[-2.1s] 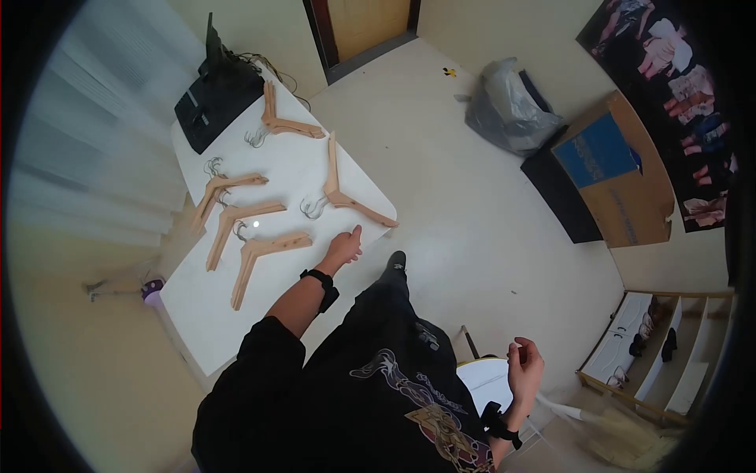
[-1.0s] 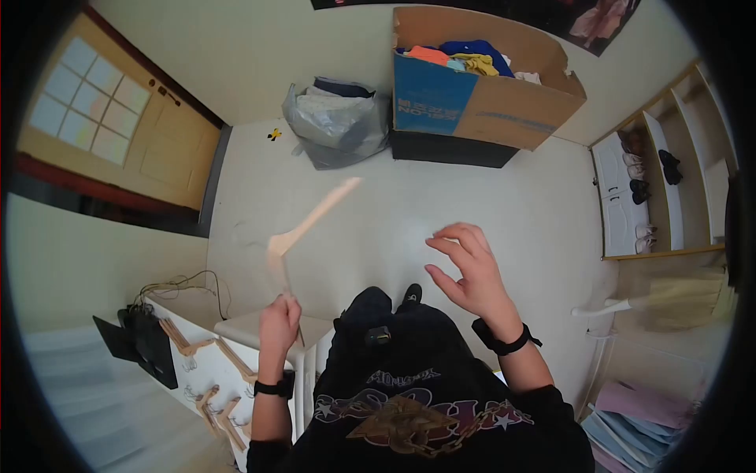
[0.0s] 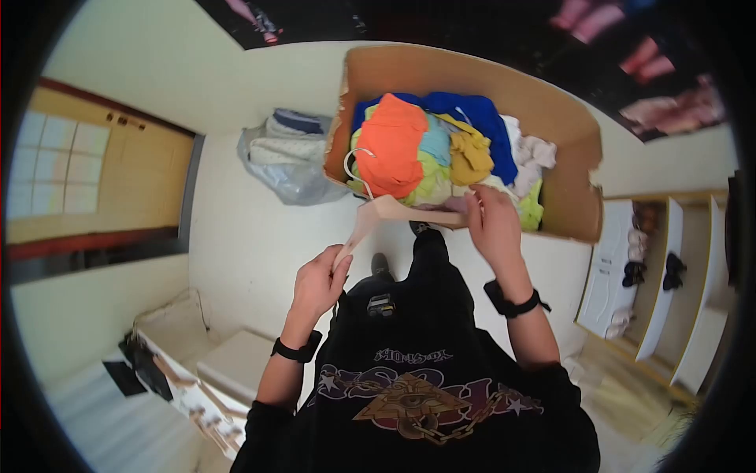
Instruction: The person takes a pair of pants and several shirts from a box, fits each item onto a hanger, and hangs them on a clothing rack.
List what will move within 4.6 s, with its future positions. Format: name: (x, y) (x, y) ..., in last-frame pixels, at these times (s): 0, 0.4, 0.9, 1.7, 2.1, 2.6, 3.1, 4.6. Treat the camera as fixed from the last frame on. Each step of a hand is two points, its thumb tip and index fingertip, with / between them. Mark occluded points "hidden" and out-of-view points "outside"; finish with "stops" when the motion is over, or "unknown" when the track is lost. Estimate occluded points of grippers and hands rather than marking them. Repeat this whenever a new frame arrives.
wooden hanger: (378, 210) (302, 237) (302, 308) (267, 456) (297, 443) (310, 425) (292, 406) (263, 335)
bright orange shirt: (390, 147) (390, 147) (386, 148) (312, 428) (336, 450) (369, 430) (345, 425) (341, 429)
left hand: (349, 259)/(344, 250) (326, 288)/(327, 296) (343, 339)/(349, 344) (336, 439)/(325, 431) (363, 436)/(360, 442) (392, 420)/(373, 418) (384, 445)/(371, 441) (359, 470)/outside
right hand: (469, 199)/(470, 193) (395, 197)/(398, 187) (401, 157)/(402, 154) (381, 450)/(333, 443) (347, 435)/(301, 420) (345, 423)/(350, 433) (336, 407)/(323, 416) (289, 345)/(288, 343)

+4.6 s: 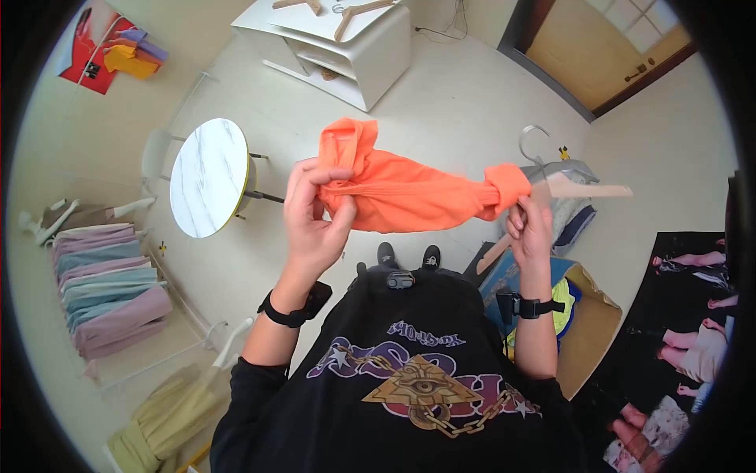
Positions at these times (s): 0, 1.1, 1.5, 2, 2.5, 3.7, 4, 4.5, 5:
wooden hanger: (553, 187) (475, 156) (549, 128) (574, 160) (518, 177) (446, 171) (414, 149) (336, 100) (274, 69)
bright orange shirt: (411, 194) (384, 205) (440, 178) (421, 201) (366, 220) (354, 230) (312, 196) (246, 150) (213, 111)
left hand: (348, 193)/(344, 170) (311, 165)/(337, 167) (385, 193)/(395, 196) (337, 192)/(349, 185) (345, 176)/(361, 174) (274, 196)/(296, 194) (244, 174)/(266, 178) (193, 139)/(213, 140) (180, 97)/(190, 103)
right hand: (523, 195)/(525, 196) (423, 156)/(427, 166) (487, 127)/(479, 135) (539, 152)/(537, 160) (531, 190)/(510, 175) (447, 175)/(441, 176) (416, 152)/(415, 158) (336, 100)/(338, 103) (270, 69)/(277, 71)

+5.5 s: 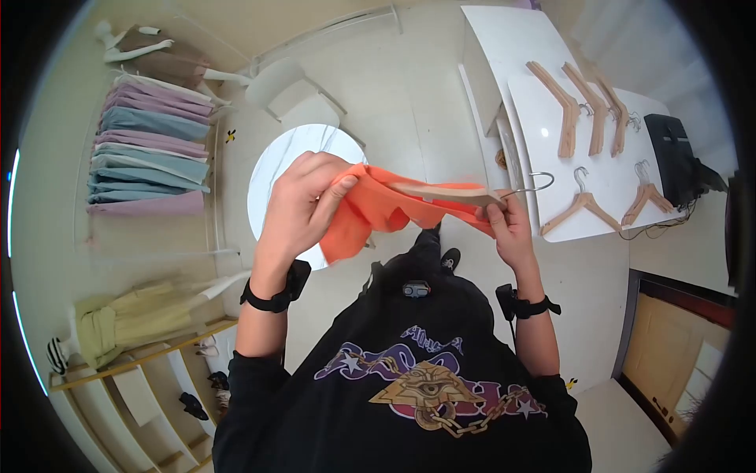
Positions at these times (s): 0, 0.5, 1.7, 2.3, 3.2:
wooden hanger: (487, 197) (516, 61) outside outside outside
bright orange shirt: (384, 207) (454, 59) outside outside outside
left hand: (351, 174)/(352, 171) (418, 25)/(417, 30) outside outside outside
right hand: (492, 202)/(488, 197) (518, 62)/(513, 61) outside outside outside

